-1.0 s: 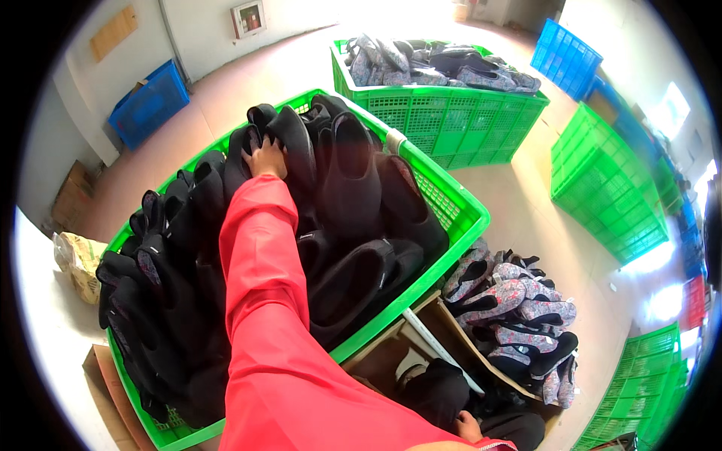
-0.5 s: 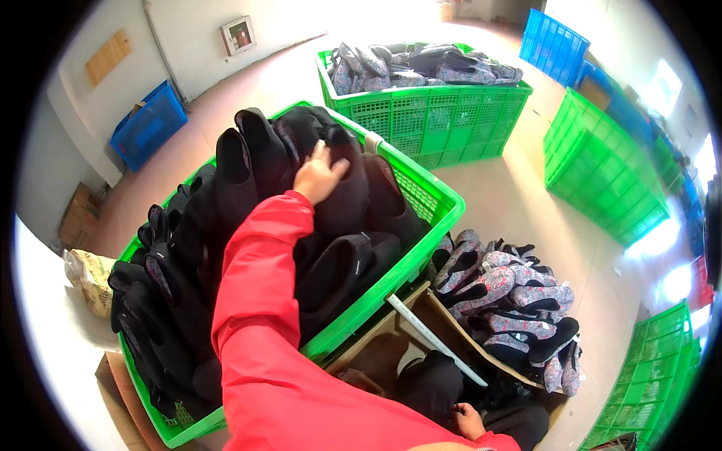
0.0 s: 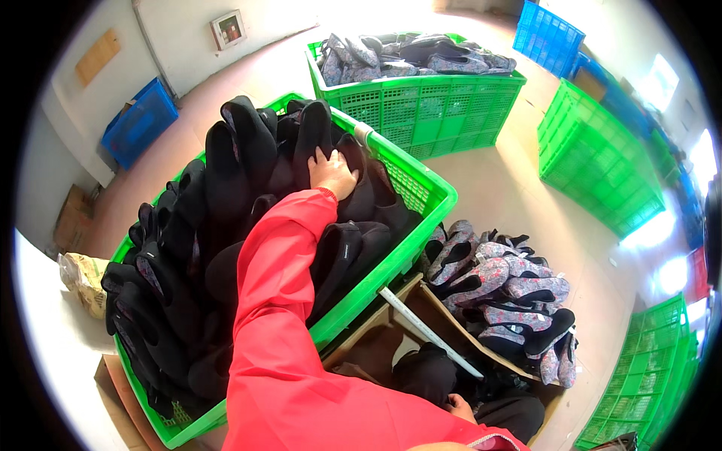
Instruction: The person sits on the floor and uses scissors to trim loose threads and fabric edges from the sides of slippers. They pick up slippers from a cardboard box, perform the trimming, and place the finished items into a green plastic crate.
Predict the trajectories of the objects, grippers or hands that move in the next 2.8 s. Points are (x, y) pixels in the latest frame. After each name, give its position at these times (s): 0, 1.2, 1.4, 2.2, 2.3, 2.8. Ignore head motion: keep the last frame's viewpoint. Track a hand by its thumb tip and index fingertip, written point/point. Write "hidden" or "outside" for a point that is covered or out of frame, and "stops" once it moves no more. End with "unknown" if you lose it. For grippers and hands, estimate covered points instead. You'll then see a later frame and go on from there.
black slipper: (312, 141) (328, 168) stops
black slipper: (389, 203) (385, 194) (382, 192) (400, 172) (393, 181) (393, 181)
black slipper: (334, 265) hidden hidden hidden hidden (279, 279)
left hand: (354, 171)/(337, 152) (401, 202)/(403, 172) (402, 203)/(396, 175) (407, 222)/(409, 201) (380, 248)/(388, 214) (325, 319)/(337, 299)

